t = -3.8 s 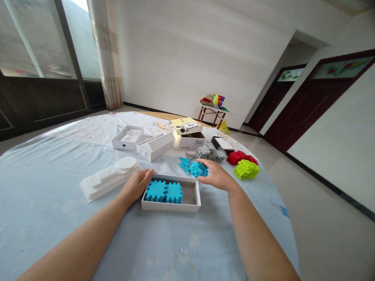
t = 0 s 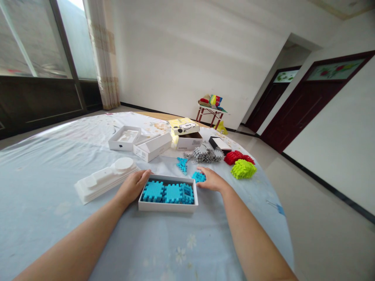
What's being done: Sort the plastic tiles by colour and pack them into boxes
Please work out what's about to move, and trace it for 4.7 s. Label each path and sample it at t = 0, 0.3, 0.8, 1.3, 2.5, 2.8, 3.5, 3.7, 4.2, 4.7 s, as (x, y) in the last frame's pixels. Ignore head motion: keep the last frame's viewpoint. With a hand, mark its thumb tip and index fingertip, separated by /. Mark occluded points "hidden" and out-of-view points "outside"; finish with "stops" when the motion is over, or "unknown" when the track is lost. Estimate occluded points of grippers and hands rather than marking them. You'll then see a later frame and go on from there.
second stack of blue window tiles: (199, 177) (199, 175) (189, 185) (189, 189) stops
blue open-frame tile: hidden hidden hidden hidden (198, 169) (179, 170) (159, 180) stops
right hand: (198, 185)/(196, 168) (199, 181)/(198, 166) (189, 200)/(183, 173) (187, 199)/(182, 187) (199, 177)/(196, 164) (183, 179)/(178, 173) (167, 188)/(163, 181) (165, 183)/(161, 180) (188, 161)/(184, 158) (182, 170)/(181, 164)

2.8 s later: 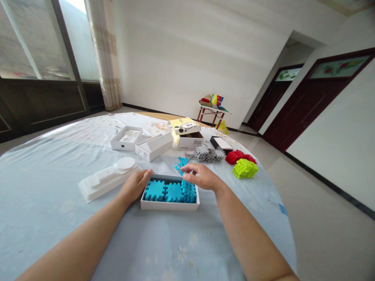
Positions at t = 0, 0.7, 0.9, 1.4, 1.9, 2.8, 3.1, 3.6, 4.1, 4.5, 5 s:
blue open-frame tile: (180, 169) (160, 179) stops
small blue tile piece: hidden hidden hidden (182, 161) (183, 162) (195, 169) (199, 170) (200, 169) (199, 169) (200, 167) (197, 170)
blue triangular tiles: (183, 165) (183, 165) (183, 165) (183, 165) (181, 164) (197, 171) (200, 172) (201, 171) (195, 172) stops
right hand: (183, 178)/(179, 172) (167, 187)/(164, 180) (166, 182)/(162, 179) (189, 161)/(185, 158) (183, 170)/(182, 163) (199, 170)/(196, 168) (204, 172)/(199, 171) (204, 169)/(201, 164) (200, 169)/(201, 168) (203, 165)/(203, 164) (200, 167)/(198, 164)

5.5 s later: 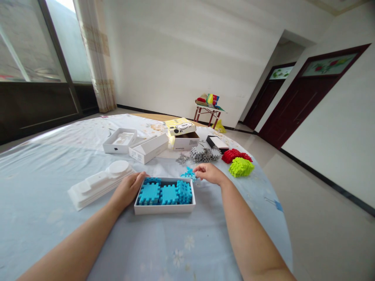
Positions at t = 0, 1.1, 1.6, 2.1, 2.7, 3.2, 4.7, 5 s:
small blue tile piece: (191, 172) (192, 160) (154, 181) (156, 181) (156, 181) (156, 181) (156, 181) hidden
blue triangular tiles: (188, 175) (188, 175) (188, 175) (189, 173) (192, 169) (193, 170) (193, 163) (170, 173)
right hand: (195, 175)/(193, 174) (198, 160)/(194, 159) (156, 178)/(154, 174) (195, 172)/(193, 169) (195, 168)/(195, 165) (192, 177)/(192, 170) (196, 164)/(195, 161) (174, 174)/(171, 168)

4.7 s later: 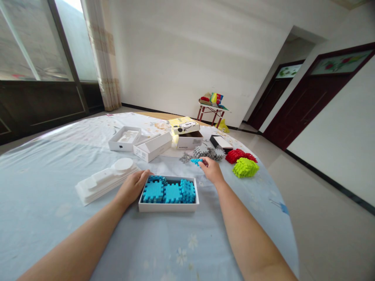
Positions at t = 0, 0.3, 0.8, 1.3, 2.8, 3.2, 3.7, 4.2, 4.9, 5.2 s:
white moulded plastic insert: (107, 180) (107, 180) (107, 180) (107, 180) (107, 180) (107, 180) (107, 180) (112, 176) (129, 155) (168, 156)
blue triangular tiles: (197, 162) (174, 171) (168, 180) (167, 181) (167, 180) (168, 181) (168, 181) hidden hidden hidden
left hand: (151, 171)/(155, 178) (151, 171)/(155, 178) (150, 171)/(155, 178) (150, 171)/(155, 178) (151, 171)/(155, 177) (151, 171)/(156, 177) (150, 172)/(154, 180) (128, 172)/(118, 158) (138, 163)/(123, 156) (174, 163)/(159, 156)
right hand: (200, 163)/(198, 160) (179, 173)/(175, 167) (168, 182)/(165, 173) (170, 181)/(166, 180) (167, 181)/(164, 179) (173, 177)/(169, 176) (187, 177)/(183, 174) (201, 173)/(198, 174) (197, 170)/(192, 168) (189, 173)/(188, 162)

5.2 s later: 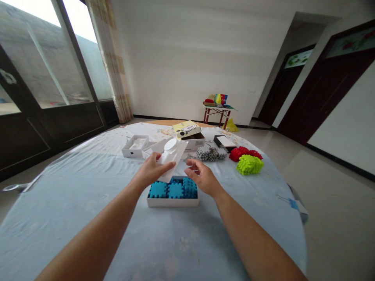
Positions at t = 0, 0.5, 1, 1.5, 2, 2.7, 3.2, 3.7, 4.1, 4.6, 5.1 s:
white moulded plastic insert: (169, 158) (142, 161) (138, 160) (137, 159) (140, 158) (161, 157) (173, 175) (173, 173) (173, 164) (184, 154) (183, 155)
solid blue square tile: (158, 189) (158, 188) (180, 173) (165, 180) (162, 179) hidden hidden hidden (161, 182) stops
left hand: (173, 163)/(162, 158) (148, 165)/(136, 160) (144, 163)/(131, 157) (144, 163)/(131, 157) (145, 163)/(134, 157) (159, 160)/(158, 161) (162, 167)/(162, 159) (158, 181)/(157, 154) (162, 172)/(160, 157) (165, 175)/(165, 173) (164, 179)/(164, 180)
right hand: (187, 171)/(187, 162) (158, 201)/(157, 182) (180, 179)/(181, 171) (165, 175)/(169, 182) (167, 174)/(167, 177) (168, 171)/(172, 151) (192, 168)/(185, 163) (193, 163)/(187, 160) (186, 171)/(188, 154) (195, 165)/(201, 153) (193, 165)/(200, 153)

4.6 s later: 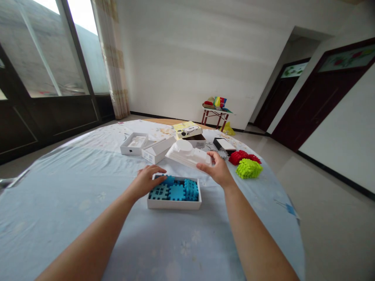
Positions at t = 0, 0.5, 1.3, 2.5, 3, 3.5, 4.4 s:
shallow white cardboard box: (175, 195) (175, 195) (175, 195) (175, 195) (173, 200) (175, 197) (189, 184)
white moulded plastic insert: (189, 155) (187, 155) (181, 166) (174, 186) (175, 186) (175, 182) (191, 174)
left hand: (167, 176)/(166, 173) (167, 180)/(165, 181) (159, 174)/(160, 172) (155, 201)/(163, 175) (154, 201)/(164, 173) (156, 195)/(164, 170) (162, 173)/(161, 168)
right hand: (199, 166)/(205, 154) (197, 166)/(203, 155) (191, 175)/(196, 161) (186, 204)/(186, 173) (194, 209)/(188, 175) (193, 206)/(190, 171) (205, 196)/(207, 166)

